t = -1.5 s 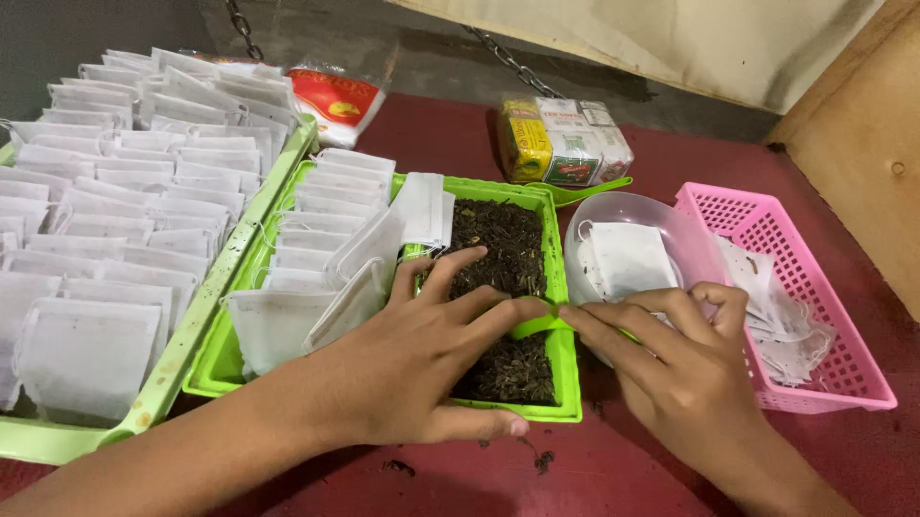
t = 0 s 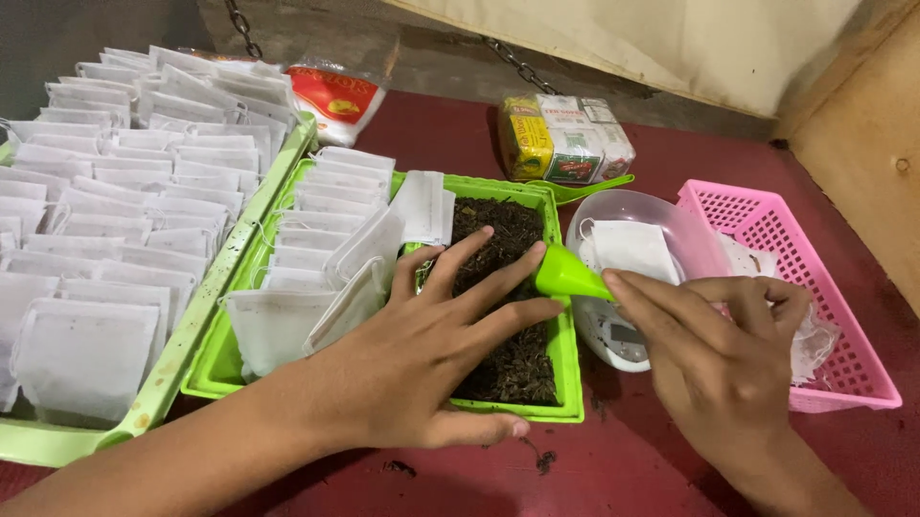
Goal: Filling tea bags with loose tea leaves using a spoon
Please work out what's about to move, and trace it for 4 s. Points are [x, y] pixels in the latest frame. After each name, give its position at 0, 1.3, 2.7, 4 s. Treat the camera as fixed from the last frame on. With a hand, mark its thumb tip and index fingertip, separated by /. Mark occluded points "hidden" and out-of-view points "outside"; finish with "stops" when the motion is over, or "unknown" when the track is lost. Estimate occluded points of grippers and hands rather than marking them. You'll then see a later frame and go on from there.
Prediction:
green plastic spoon: [578, 280] [531, 321] [538, 288] [529, 323]
left hand: [524, 435]/[561, 307] [523, 437]/[541, 299] [530, 435]/[547, 307] [529, 430]/[553, 321]
right hand: [673, 298]/[608, 277] [574, 353]/[553, 329] [592, 322]/[569, 300] [660, 282]/[643, 247]

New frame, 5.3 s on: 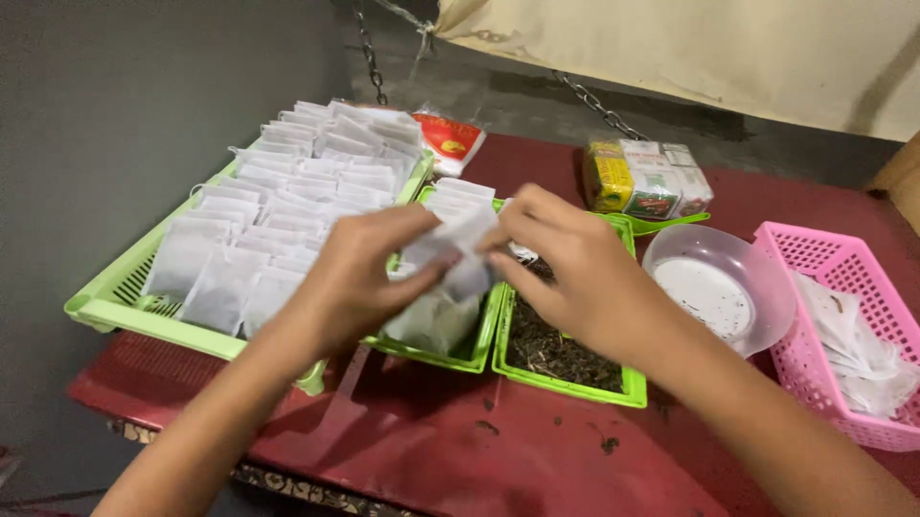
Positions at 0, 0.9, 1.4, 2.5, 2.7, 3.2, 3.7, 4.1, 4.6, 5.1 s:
white drawstring tea bag: [454, 251] [468, 272] [478, 285] [454, 325] [462, 322] [502, 318] stops
white drawstring tea bag: hidden hidden hidden hidden hidden hidden hidden [878, 289] [855, 229] [639, 286]
left hand: [451, 259]/[431, 260] [463, 305]/[435, 297] [463, 326]/[433, 309] [444, 294]/[408, 272] [442, 296]/[412, 287] [496, 312]/[461, 323] [644, 421]/[623, 406] [783, 414]/[770, 389] [727, 342]/[735, 302] [628, 330]/[641, 245]
right hand: [491, 257]/[489, 253] [481, 259]/[468, 235] [521, 263]/[481, 282] [471, 331]/[491, 327] [474, 323]/[465, 318] [720, 227]/[709, 213] [853, 353]/[834, 342] outside outside [680, 322]/[684, 309]

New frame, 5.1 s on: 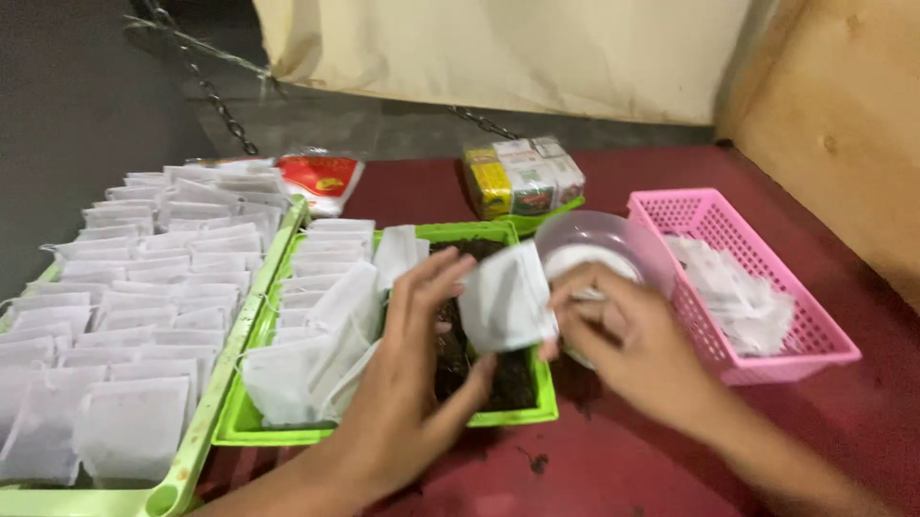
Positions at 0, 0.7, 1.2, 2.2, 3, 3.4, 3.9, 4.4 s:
white drawstring tea bag: [506, 299] [490, 370] [493, 355] [495, 381] [460, 357] [458, 354] [470, 369] [453, 337]
left hand: [490, 357]/[477, 264] [490, 378]/[490, 320] [505, 402]/[489, 301] [503, 425]/[500, 320] [460, 412]/[464, 298] [493, 401]/[465, 285] [485, 409]/[482, 330] [455, 366]/[465, 314]
right hand: [554, 326]/[552, 313] [541, 371]/[536, 374] [542, 372]/[527, 363] [518, 405]/[517, 364] [543, 360]/[523, 315] [542, 360]/[522, 311] [526, 386]/[503, 372] [537, 360]/[517, 330]

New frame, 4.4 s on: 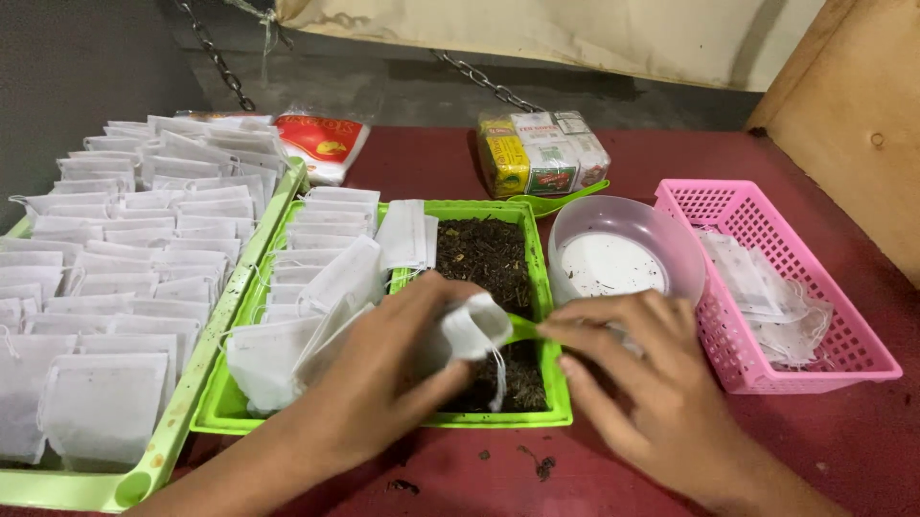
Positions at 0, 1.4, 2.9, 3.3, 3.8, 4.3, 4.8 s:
green plastic spoon: [526, 330] [494, 356] [504, 348] [531, 339] [525, 340] [529, 316] [529, 306]
white drawstring tea bag: [469, 330] [435, 300] [442, 306] [445, 314] [447, 319] stops
left hand: [469, 363]/[484, 305] [449, 340]/[436, 243] [451, 348]/[443, 249] [452, 357]/[452, 258] [443, 363]/[452, 259] [441, 368]/[457, 266] [449, 372]/[461, 263]
right hand: [562, 362]/[542, 327] [549, 361]/[521, 339] [574, 362]/[529, 336] [564, 364]/[525, 334] [562, 362]/[523, 337] [563, 356]/[544, 322] [596, 314]/[565, 305]

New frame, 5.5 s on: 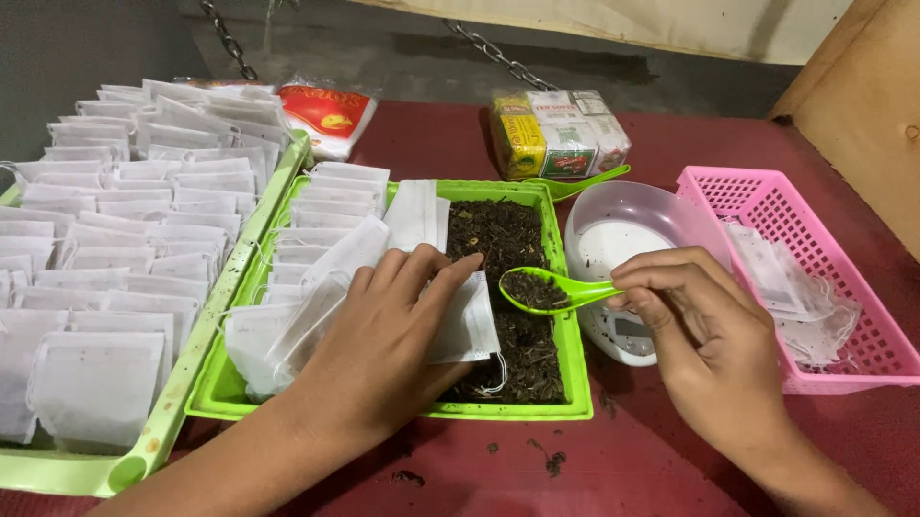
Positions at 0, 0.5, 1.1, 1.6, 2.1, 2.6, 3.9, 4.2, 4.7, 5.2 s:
green plastic spoon: [563, 292] [561, 304] [554, 301] [541, 296] [532, 334] [547, 332] [572, 299] [569, 305] [553, 330] [542, 358]
white drawstring tea bag: [466, 319] [468, 322] [468, 325] [457, 308] [456, 310] [456, 312] [459, 314] [461, 324] [470, 335] [477, 353]
left hand: [470, 365]/[481, 257] [476, 369]/[485, 257] [433, 337]/[485, 266] [438, 324]/[474, 248] [444, 352]/[466, 247] [446, 356]/[470, 249] [445, 358]/[472, 253] [459, 369]/[487, 258] [470, 378]/[495, 276] [479, 392]/[512, 295]
right hand: [637, 292]/[619, 286] [633, 303]/[616, 292] [616, 333]/[589, 311] [581, 360]/[581, 331] [575, 359]/[557, 331] [574, 357]/[566, 321] [645, 299]/[640, 282] [641, 297]/[636, 284] [592, 353]/[598, 330] [586, 407]/[581, 384]

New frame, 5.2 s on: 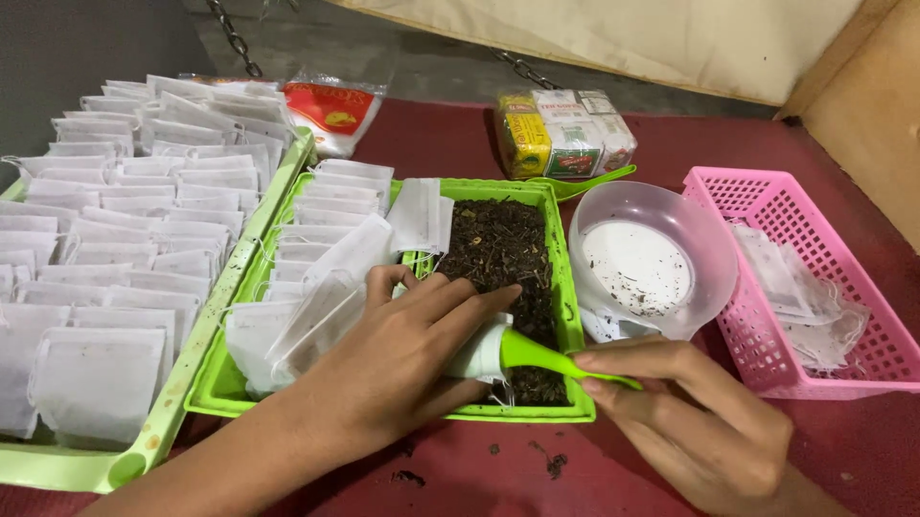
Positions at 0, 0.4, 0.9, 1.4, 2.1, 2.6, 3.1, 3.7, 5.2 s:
green plastic spoon: [546, 358] [574, 329] [606, 276] [528, 341] stops
white drawstring tea bag: [480, 352] [481, 340] [471, 319] [431, 309] [502, 330] [536, 284] [550, 278] [576, 295] [526, 306]
left hand: [482, 391]/[516, 294] [506, 378]/[514, 279] [477, 356]/[495, 255] [419, 272]/[498, 241] [468, 334]/[530, 235] [463, 328]/[478, 292] [463, 294]/[476, 292] [465, 292]/[474, 297] [505, 343]/[492, 299]
right hand: [591, 407]/[586, 384] [627, 374]/[646, 382] [637, 316]/[662, 324] [572, 369]/[572, 325] [572, 407]/[555, 346] [602, 359]/[587, 309] [617, 351]/[601, 300] [647, 330]/[655, 283] [600, 392]/[604, 319]

